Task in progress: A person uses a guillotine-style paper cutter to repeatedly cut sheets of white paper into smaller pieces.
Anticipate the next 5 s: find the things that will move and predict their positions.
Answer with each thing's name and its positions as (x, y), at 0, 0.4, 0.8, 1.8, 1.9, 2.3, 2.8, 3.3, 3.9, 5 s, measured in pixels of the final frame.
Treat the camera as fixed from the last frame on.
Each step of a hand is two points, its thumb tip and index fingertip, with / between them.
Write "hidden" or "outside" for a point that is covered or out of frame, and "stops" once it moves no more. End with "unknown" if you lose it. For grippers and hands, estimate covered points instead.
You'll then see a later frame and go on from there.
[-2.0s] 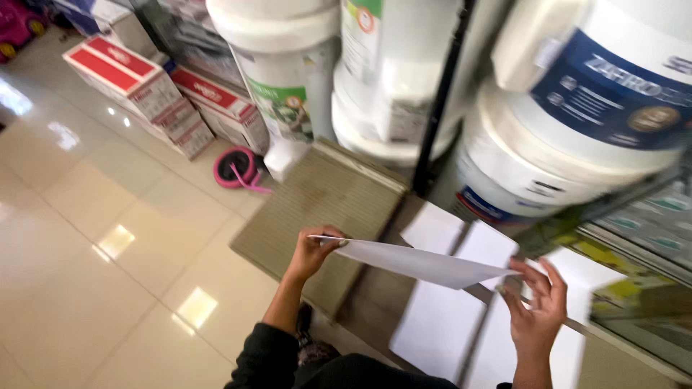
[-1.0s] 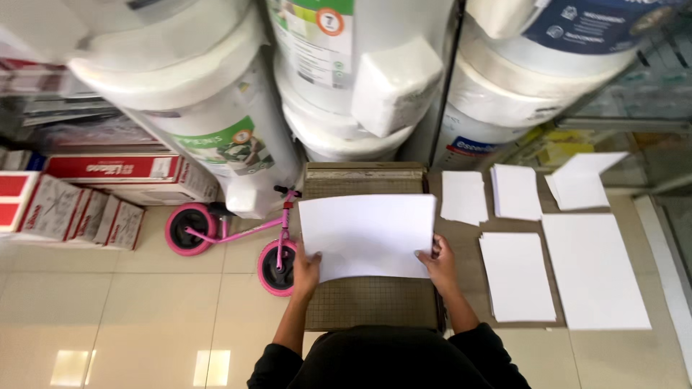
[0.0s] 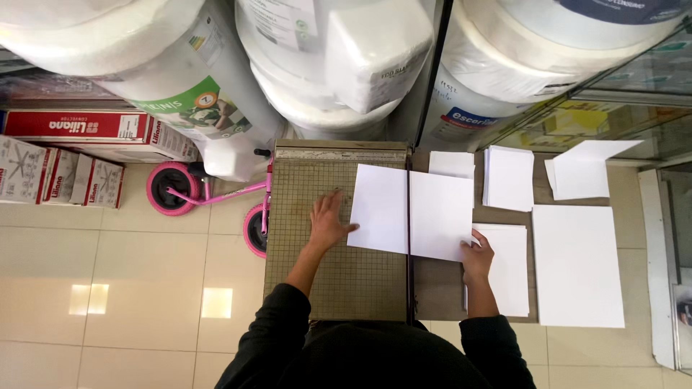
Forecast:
black paper cutter blade arm: (432, 70) (432, 70) (432, 70) (432, 70) (432, 70) (440, 38) (427, 259) (412, 262) (413, 251) (418, 63)
left hand: (356, 223)/(339, 192) (361, 244)/(354, 199) (358, 242)/(355, 200) (361, 233)/(359, 194) (359, 241)/(357, 196) (361, 238)/(360, 196) (362, 240)/(359, 205) (360, 248)/(356, 210) (363, 248)/(358, 209) (356, 246)/(355, 205)
right hand: (460, 242)/(471, 229) (460, 232)/(468, 220) (462, 230)/(471, 218) (485, 95)/(494, 85) (472, 34)/(492, 4) outside (424, 338)/(427, 331) outside/(414, 372) (416, 374)/(429, 361) (419, 124)/(443, 78)

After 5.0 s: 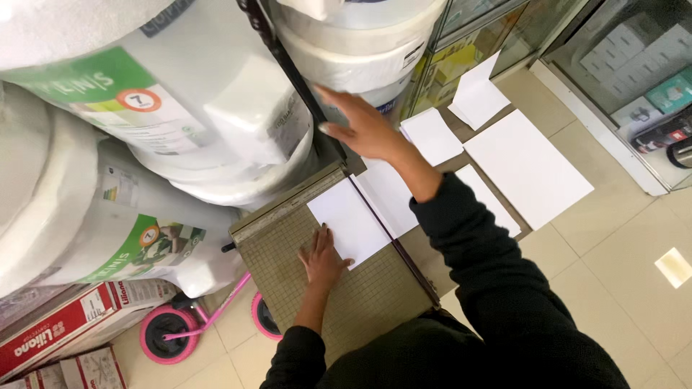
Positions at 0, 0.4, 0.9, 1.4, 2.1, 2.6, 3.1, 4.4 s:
white paper sheets: (365, 213) (373, 214) (390, 203) (437, 201) (482, 207) (487, 211) (480, 212) (480, 214)
left hand: (350, 262)/(327, 229) (379, 251)/(354, 221) (395, 237)/(381, 221) (420, 221)/(398, 206) (442, 217)/(468, 173) (449, 219)/(475, 176) (446, 219)/(472, 177) (449, 218)/(479, 174)
right hand: (320, 129)/(312, 85) (391, 216)/(398, 203) (415, 199)/(421, 192) (463, 197)/(462, 194) (520, 242)/(529, 213) (483, 250)/(504, 232) (518, 244)/(517, 205) (499, 220)/(511, 210)

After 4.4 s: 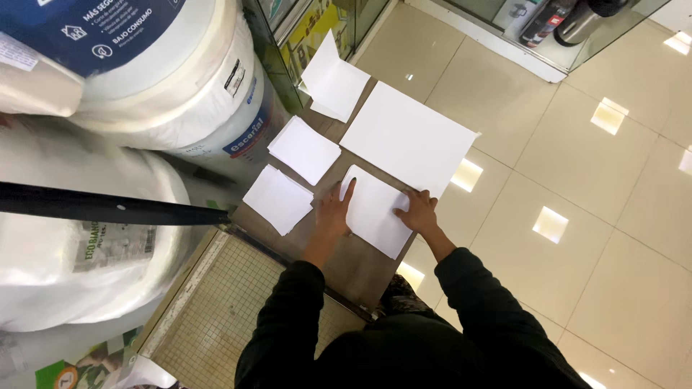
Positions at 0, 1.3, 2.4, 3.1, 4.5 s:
white paper sheets: (409, 138) (409, 138) (408, 136) (408, 143) (406, 178)
left hand: (347, 233)/(354, 179) (433, 158)/(426, 154) (420, 151)/(425, 151) (428, 157)/(429, 160) (376, 225)/(373, 222)
right hand: (396, 210)/(406, 191) (461, 155)/(459, 130) (443, 158)/(431, 137) (458, 151)/(462, 128) (458, 118)/(460, 127)

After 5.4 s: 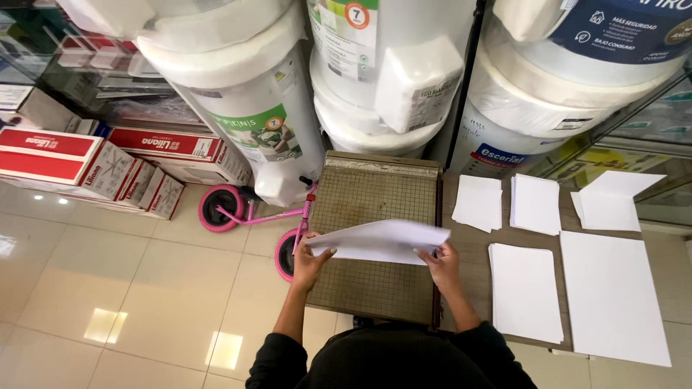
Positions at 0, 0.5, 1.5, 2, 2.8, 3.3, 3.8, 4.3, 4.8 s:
black paper cutter blade arm: (465, 81) (465, 81) (465, 81) (465, 81) (465, 81) (465, 81) (476, 98) (447, 256) (440, 268)
white paper sheets: (378, 240) (367, 247) (447, 222) (451, 203) (453, 205) (446, 201) (437, 203) (438, 219) (443, 228)
left hand: (339, 251)/(320, 233) (320, 237)/(316, 225) (383, 218)/(373, 203) (393, 243)/(395, 205) (392, 245)/(397, 207) (389, 237)/(392, 201) (388, 245)/(392, 208) (387, 250)/(388, 215) (385, 254)/(386, 218)
right hand: (416, 252)/(426, 241) (414, 243)/(422, 229) (498, 242)/(503, 226) (497, 225)/(502, 211) (500, 223)/(506, 211) (476, 50)/(510, 21) (485, 53)/(497, 38) (441, 331)/(445, 320) (439, 377)/(451, 374)

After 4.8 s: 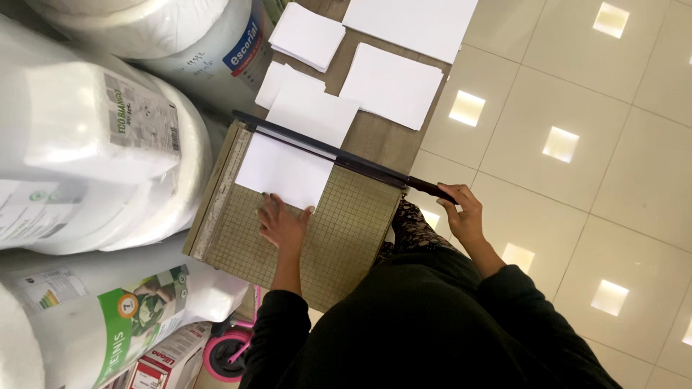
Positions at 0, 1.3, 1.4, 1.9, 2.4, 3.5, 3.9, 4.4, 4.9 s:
black paper cutter blade arm: (341, 158) (109, 63) stops
white paper sheets: (297, 146) (263, 172) (263, 168) (305, 121) (309, 102) (293, 86) (300, 132) (303, 215) (292, 224)
white paper half sheets: hidden (289, 124) (289, 124) (318, 117) (388, 90) (395, 74) (388, 80) stops
left hand: (313, 210)/(273, 197) (305, 202)/(266, 191) (305, 202)/(265, 190) (327, 166)/(294, 161) (399, 132)/(384, 111) (426, 143)/(414, 117) (292, 162)/(237, 200) (298, 240)/(292, 244) (286, 250)/(271, 253)
right hand: (440, 196)/(439, 185) (173, 88)/(134, 47) (257, 112)/(246, 91) (338, 110)/(338, 108) (412, 76)/(418, 72) (323, 78)/(327, 73) (306, 100)/(307, 100) (321, 189)/(312, 175) (328, 165)/(324, 144)

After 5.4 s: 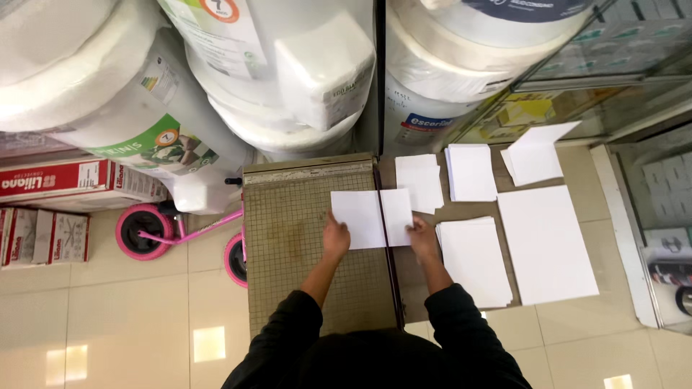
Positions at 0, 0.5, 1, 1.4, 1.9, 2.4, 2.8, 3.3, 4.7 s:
black paper cutter blade arm: (381, 70) (381, 70) (381, 70) (381, 70) (381, 70) (401, 156) (394, 273) (385, 263) (375, 70)
white paper sheets: (372, 218) (384, 191) (383, 193) (384, 193) (382, 194) (371, 199) (381, 203) (384, 207) (387, 196)
left hand: (341, 224)/(327, 208) (353, 223)/(345, 191) (353, 226)/(349, 190) (354, 224)/(349, 189) (354, 225)/(349, 187) (354, 225)/(349, 190) (351, 229)/(346, 195) (352, 236)/(344, 198) (361, 232)/(354, 194)
right hand: (406, 226)/(408, 217) (417, 201)/(419, 190) (418, 203)/(421, 194) (418, 201)/(422, 191) (373, 8)/outside (396, 149)/(408, 139) outside/(402, 356) (404, 386)/(417, 388) (404, 168)/(403, 161)

